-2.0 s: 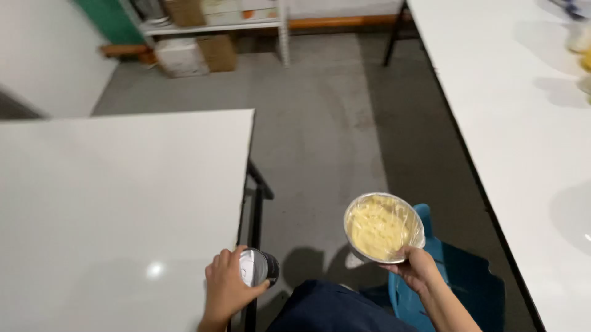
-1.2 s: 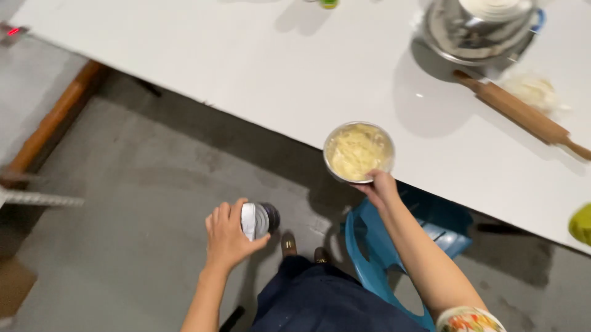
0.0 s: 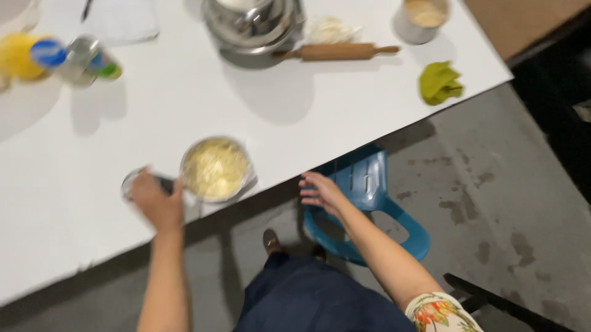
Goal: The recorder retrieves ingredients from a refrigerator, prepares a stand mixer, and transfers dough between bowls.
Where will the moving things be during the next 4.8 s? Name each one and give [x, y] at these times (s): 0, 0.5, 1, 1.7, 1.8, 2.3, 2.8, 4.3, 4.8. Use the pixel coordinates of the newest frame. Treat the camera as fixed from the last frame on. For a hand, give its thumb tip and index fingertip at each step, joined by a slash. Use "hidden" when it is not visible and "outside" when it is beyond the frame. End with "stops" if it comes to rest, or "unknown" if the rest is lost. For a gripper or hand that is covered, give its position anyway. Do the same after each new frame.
small metal bowl of yellow dough: [216, 170] [223, 162] [216, 166] [220, 162] [220, 167] [223, 172] [225, 167] [240, 182] [248, 176]
clear plastic bag cover: [219, 169] [226, 161] [220, 163] [227, 159] [226, 163] [229, 167] [229, 162] [242, 174] [250, 169]
left hand: [180, 182]/[147, 170] [214, 193]/[216, 188] [210, 201]/[213, 198] [202, 191]/[203, 188] [212, 192]/[214, 189] [188, 192]/[216, 185] [226, 192]/[234, 183] [227, 210]/[210, 187] [237, 200]/[219, 182]
right hand: [308, 174]/[302, 174] [256, 171]/[254, 172] [243, 150]/[242, 156] [255, 161]/[248, 168] [247, 177]/[239, 187] [255, 171]/[249, 177] [254, 146]/[262, 158] [250, 146]/[243, 147] [234, 136]/[243, 144]

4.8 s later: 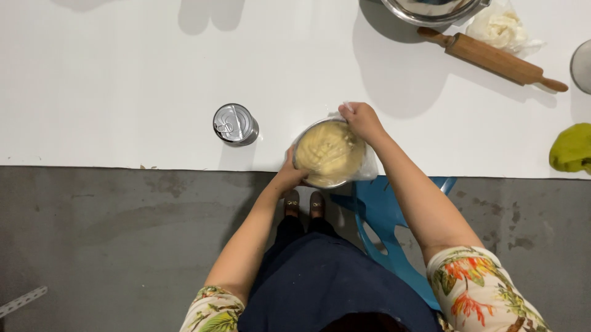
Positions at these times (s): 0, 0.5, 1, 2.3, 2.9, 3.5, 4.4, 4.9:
small metal bowl of yellow dough: [329, 154] [330, 144] [344, 150] [334, 147] [336, 144] [339, 138] [328, 152] [329, 147]
clear plastic bag cover: [337, 150] [337, 139] [350, 149] [338, 154] [341, 148] [340, 142] [333, 150] [334, 152]
left hand: [308, 174]/[295, 145] [303, 152]/[311, 155] [306, 148]/[311, 153] [321, 104]/[308, 125] [324, 119]/[320, 117] [317, 113]/[318, 110] [314, 117]/[308, 119] [299, 136]/[293, 134]
right hand: [338, 110]/[342, 121] [331, 92]/[340, 106] [353, 105]/[357, 116] [347, 102]/[350, 117] [341, 113]/[352, 112] [352, 109]/[353, 102] [337, 124]/[348, 130] [358, 132]/[361, 131]

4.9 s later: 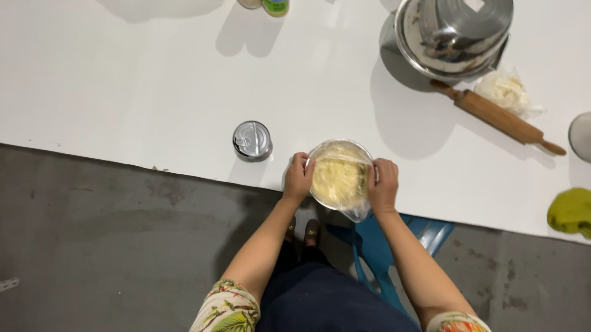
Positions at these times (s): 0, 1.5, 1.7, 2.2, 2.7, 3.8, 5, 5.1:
small metal bowl of yellow dough: [340, 175] [353, 155] [353, 155] [353, 155] [357, 153] hidden hidden hidden
clear plastic bag cover: [343, 181] [306, 187] [282, 123] [246, 105] [246, 105] hidden hidden hidden
left hand: [313, 161]/[307, 158] [291, 149]/[296, 147] [267, 95]/[269, 89] [223, 95]/[216, 73] [142, 257]/[135, 248] outside outside outside
right hand: [370, 165]/[373, 165] [307, 244]/[302, 238] [357, 200]/[350, 198] [378, 188]/[386, 173] [364, 173]/[364, 161] outside outside outside

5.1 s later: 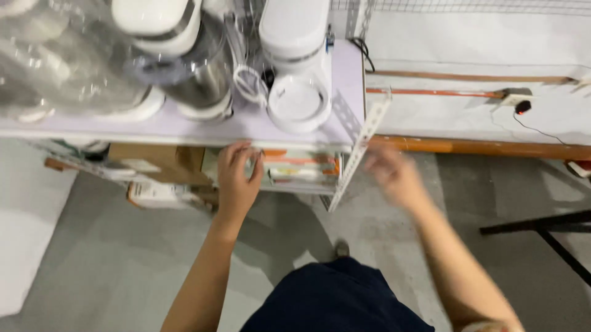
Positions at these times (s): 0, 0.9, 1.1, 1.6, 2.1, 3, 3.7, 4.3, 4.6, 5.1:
white tilt-head stand mixer: [295, 51] [299, 11] [301, 9] [298, 2] outside outside stops
wire whisk attachment with black hub: hidden hidden hidden hidden outside [258, 40] [288, 49] [277, 36] [284, 47] [272, 52]
left hand: [260, 157]/[254, 153] [305, 57]/[288, 31] [309, 56]/[290, 30] [309, 47]/[289, 12] [312, 3]/outside [277, 64]/[264, 33] [277, 76]/[281, 69] [273, 71]/[273, 61] [285, 84]/[283, 73] [301, 99]/[284, 66]
right hand: [379, 171]/[368, 146] [328, 37]/[329, 36] [327, 38]/[330, 40] [333, 41]/[332, 41] [338, 43]/[331, 30] [325, 65]/[318, 62] [298, 78]/[312, 64] [294, 75]/[302, 58] [300, 77]/[309, 68] [303, 91]/[306, 83]

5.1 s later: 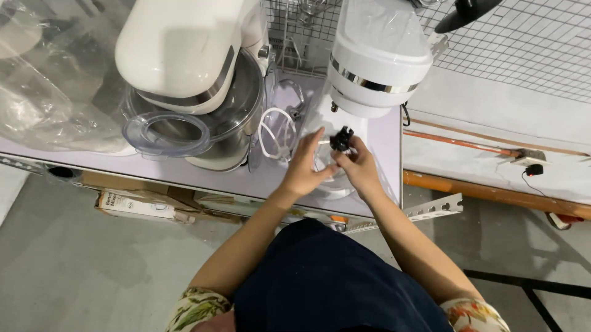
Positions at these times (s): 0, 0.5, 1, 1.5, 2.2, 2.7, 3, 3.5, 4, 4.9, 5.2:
wire whisk attachment with black hub: [334, 150] [314, 116] [290, 109] [291, 99] stops
white flat beater attachment: [277, 133] [275, 129] [307, 169] [319, 172] [332, 138] [332, 136] [328, 133] [329, 131] [323, 145] [326, 148] [327, 140]
left hand: [336, 170]/[321, 127] [285, 157]/[282, 151] [296, 187]/[299, 182] [304, 161]/[298, 162] [317, 123]/[317, 122] [315, 117]/[316, 112] [316, 116]/[318, 101] [309, 117]/[310, 109] [322, 149]/[314, 150] [295, 136]/[292, 99] [307, 131]/[295, 95]
right hand: [335, 154]/[339, 143] [315, 126]/[326, 105] [298, 128]/[294, 106] [297, 136]/[289, 112] [325, 146]/[350, 114] [337, 131]/[342, 136] [337, 128]/[333, 136] [342, 129]/[335, 133] [341, 118]/[329, 118] [345, 136]/[335, 150] [320, 149]/[321, 155]

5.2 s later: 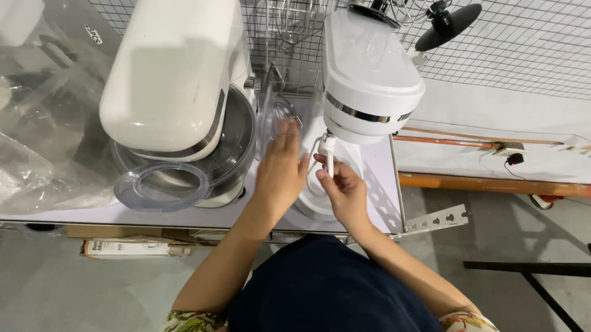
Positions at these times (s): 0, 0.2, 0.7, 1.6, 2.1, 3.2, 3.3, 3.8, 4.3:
white flat beater attachment: [326, 161] [326, 157] [325, 155] [322, 159] [312, 154] hidden hidden hidden hidden
left hand: [306, 156]/[290, 122] [317, 169]/[315, 129] [323, 156]/[319, 138] [307, 164]/[303, 140] [308, 195]/[296, 176] outside outside outside outside
right hand: [321, 173]/[322, 179] [324, 171]/[322, 173] [328, 167]/[326, 169] [342, 155]/[335, 150] [346, 213]/[343, 211] outside outside outside outside

